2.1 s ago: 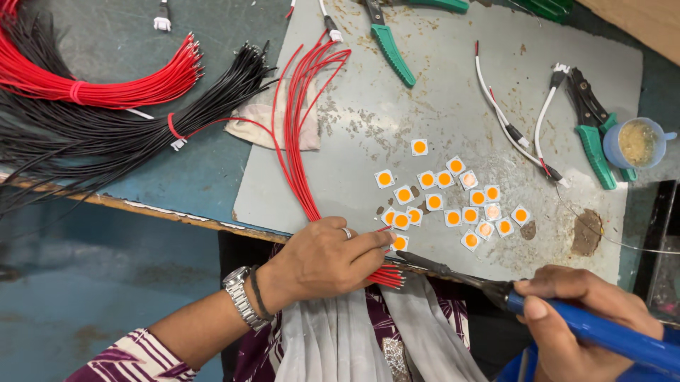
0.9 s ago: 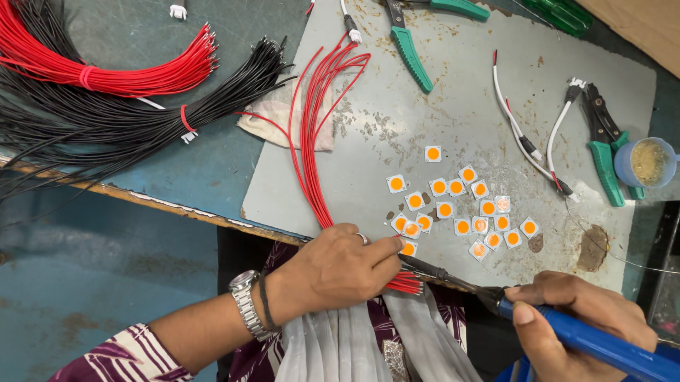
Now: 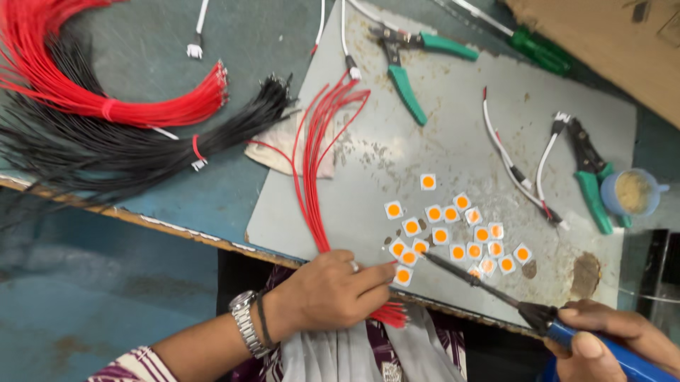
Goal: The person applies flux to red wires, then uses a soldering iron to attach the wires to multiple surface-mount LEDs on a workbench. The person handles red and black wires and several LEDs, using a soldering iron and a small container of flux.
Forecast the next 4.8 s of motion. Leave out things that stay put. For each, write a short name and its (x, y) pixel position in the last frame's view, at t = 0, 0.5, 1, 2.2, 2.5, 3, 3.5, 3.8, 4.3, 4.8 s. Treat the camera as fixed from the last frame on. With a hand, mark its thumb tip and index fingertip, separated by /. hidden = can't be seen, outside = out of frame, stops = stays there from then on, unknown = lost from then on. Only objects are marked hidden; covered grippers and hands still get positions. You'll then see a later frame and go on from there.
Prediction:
blue soldering iron: (574, 337) (451, 249) (431, 248) (449, 275) (547, 344) (512, 344) (514, 349) (512, 346) (511, 347) (521, 348)
loose bunch of red wires: (312, 212) (267, 178) (292, 189) (289, 191) stops
white and orange square LED: (408, 257) (363, 193) (388, 212) (385, 224) stops
white and orange square LED: (403, 275) (370, 204) (399, 224) (401, 246) stops
white and orange square LED: (397, 248) (397, 248) (401, 263) (420, 259) stops
left hand: (374, 296)/(371, 291) (337, 244)/(347, 223) (363, 271)/(380, 252) (361, 295)/(354, 281) (363, 294)/(364, 276) stops
right hand: (587, 332)/(578, 320) (427, 263)/(428, 246) (399, 271)/(418, 252) (426, 287)/(442, 261) (559, 346)/(552, 334) (486, 330)/(490, 319) (484, 330)/(490, 320) (488, 329)/(493, 318) (486, 329)/(492, 317) (505, 332)/(506, 319)

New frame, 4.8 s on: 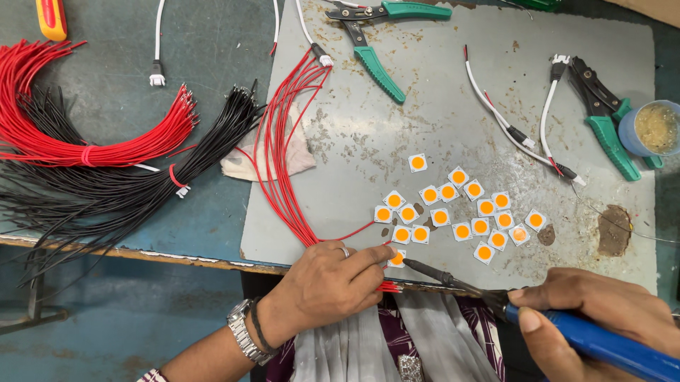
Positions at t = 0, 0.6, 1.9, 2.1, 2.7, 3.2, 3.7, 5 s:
blue soldering iron: (547, 322) (548, 217) (426, 243) (427, 246) (439, 247) (583, 334) (534, 325) (528, 320)
loose bunch of red wires: (283, 202) (246, 187) (276, 197) stops
white and orange square LED: (382, 214) (335, 204) (378, 217) stops
white and orange square LED: (402, 235) (349, 216) (387, 234) stops
white and orange square LED: (394, 199) (394, 199) (396, 257) stops
left hand: (376, 286)/(370, 273) (333, 238)/(323, 227) (361, 281)/(363, 266) (363, 291)/(361, 277) (368, 287)/(366, 272) (376, 290)/(375, 268) stops
right hand: (527, 306)/(527, 293) (531, 241)/(535, 200) (399, 264)/(411, 249) (398, 267)/(413, 251) (414, 266)/(423, 248) (591, 328)/(583, 315) (505, 318)/(504, 302) (492, 309)/(493, 298)

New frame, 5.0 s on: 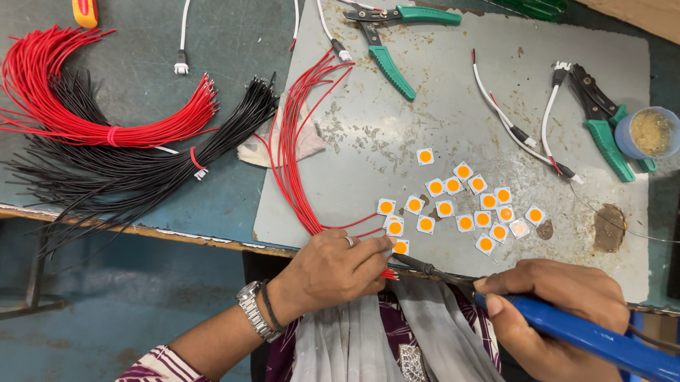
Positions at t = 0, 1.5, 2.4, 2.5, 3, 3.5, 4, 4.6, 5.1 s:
blue soldering iron: (526, 308) (532, 302) (532, 294) (533, 297) (538, 299) (512, 204) (436, 203) (426, 221) (478, 241)
loose bunch of red wires: (289, 186) (290, 185) (290, 187) (290, 186) (290, 187) (264, 167) (283, 176) (285, 180) (286, 184)
white and orange square LED: (386, 207) (386, 207) (386, 207) (386, 207) (386, 207) (353, 163) (385, 180) stops
white and orange square LED: (394, 222) (394, 222) (394, 222) (394, 222) (394, 222) (348, 170) (390, 196) (385, 200) (385, 200)
white and orange square LED: (394, 228) (394, 228) (394, 228) (394, 228) (394, 228) (360, 178) (393, 189) (397, 195) (397, 195)
white and orange square LED: (401, 247) (401, 247) (401, 247) (401, 247) (401, 247) (364, 179) (405, 202) (401, 207) (401, 207)
white and orange square LED: (414, 205) (414, 205) (414, 205) (414, 205) (414, 205) (414, 205) (406, 218) (400, 233) (399, 237)
left hand: (377, 282)/(379, 257) (377, 276)/(377, 256) (376, 273)/(373, 260) (377, 277)/(373, 260) (377, 277)/(373, 260) (359, 217)/(352, 200) (373, 242)/(380, 227) (373, 265)/(369, 251) (378, 262)/(374, 251)
right hand: (491, 297)/(493, 287) (503, 292)/(504, 278) (499, 283)/(498, 272) (500, 287)/(498, 274) (512, 287)/(511, 273) (488, 226)/(490, 201) (406, 232)/(422, 205) (407, 244)/(416, 224) (459, 259)/(477, 224)

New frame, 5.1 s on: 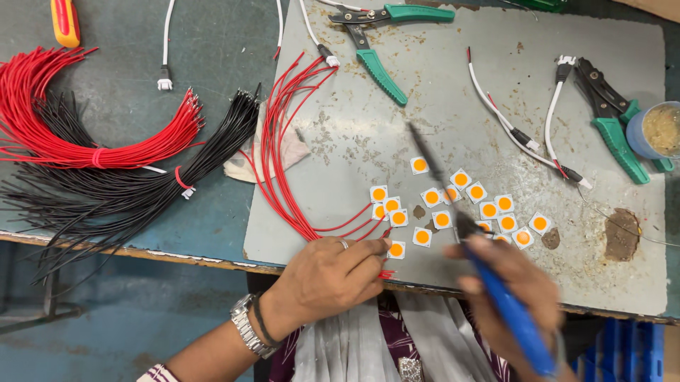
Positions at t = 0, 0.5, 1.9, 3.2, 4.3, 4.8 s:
blue soldering iron: (478, 253) (543, 315) (526, 313) (554, 270) (446, 232) (448, 234)
white and orange square LED: (422, 237) (422, 237) (422, 237) (422, 237) (413, 249) (413, 250)
left hand: (376, 274)/(371, 263) (381, 273)/(373, 261) (384, 279)/(375, 270) (383, 274)/(375, 266) (387, 270)/(391, 260) (382, 267)/(392, 253)
right hand: (459, 272)/(476, 235) (533, 312)/(529, 294) (494, 303)/(494, 290) (569, 286)/(562, 258) (421, 258)/(434, 240) (419, 259)/(436, 239)

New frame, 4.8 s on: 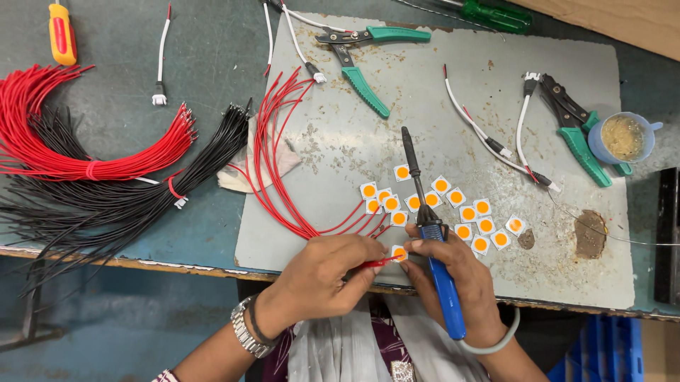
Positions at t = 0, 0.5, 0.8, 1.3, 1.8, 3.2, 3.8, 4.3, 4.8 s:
blue soldering iron: (432, 238) (433, 235) (432, 236) (431, 239) (552, 293) (525, 310) (523, 317) (531, 320) (520, 314)
loose bunch of red wires: (272, 197) (270, 197) (270, 197) (272, 199) (270, 200) (265, 192) stops
left hand: (370, 271)/(379, 258) (370, 262)/(380, 246) (367, 271)/(371, 259) (378, 283)/(370, 271) (378, 281)/(372, 267) (372, 275)/(366, 268) (368, 274)/(369, 265) stops
right hand: (406, 263)/(420, 242) (405, 262)/(420, 238) (405, 263)/(419, 239) (404, 265)/(418, 244) (568, 301)/(562, 279) (486, 293)/(486, 280) (479, 298)/(482, 287) (490, 305)/(490, 291) (469, 300)/(471, 286)

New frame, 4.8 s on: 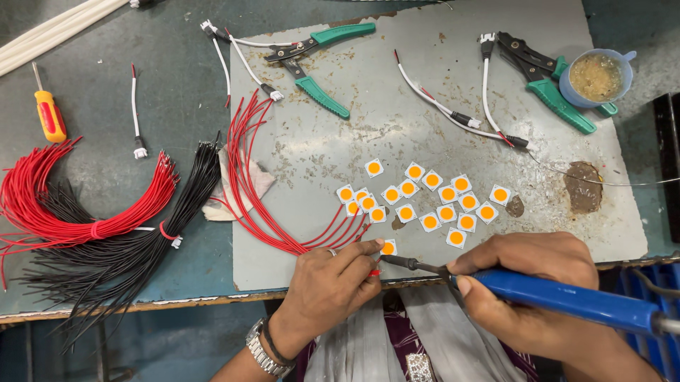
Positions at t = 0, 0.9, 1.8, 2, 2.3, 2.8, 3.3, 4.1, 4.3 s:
blue soldering iron: (515, 286) (583, 291) (595, 330) outside outside (628, 287) (555, 216) (445, 225) (453, 226)
loose bunch of red wires: (249, 212) (252, 211) (252, 215) (253, 217) (256, 218) (269, 225) (253, 219) (265, 218) (264, 218)
white and orange square LED: (377, 214) (377, 214) (377, 214) (377, 214) (377, 214) (377, 214) (364, 200) (379, 198) (379, 198)
white and orange square LED: (388, 248) (388, 248) (388, 248) (388, 248) (388, 248) (388, 248) (369, 214) (380, 212) (380, 212)
white and orange square LED: (406, 213) (406, 213) (406, 213) (406, 213) (406, 213) (406, 213) (406, 213) (412, 245) (414, 247)
left hand: (372, 276)/(368, 263) (372, 278)/(362, 276) (366, 270)/(361, 262) (370, 270)/(366, 260) (376, 272)/(374, 256) (380, 269)/(381, 252) (362, 237)/(353, 230) (376, 263)/(379, 242) (375, 265)/(372, 255)
right hand: (462, 282)/(463, 267) (576, 282)/(576, 262) (606, 310)/(600, 302) outside outside (666, 275)/(637, 268) (547, 243)/(545, 212) (424, 252)/(433, 235) (427, 255)/(433, 236)

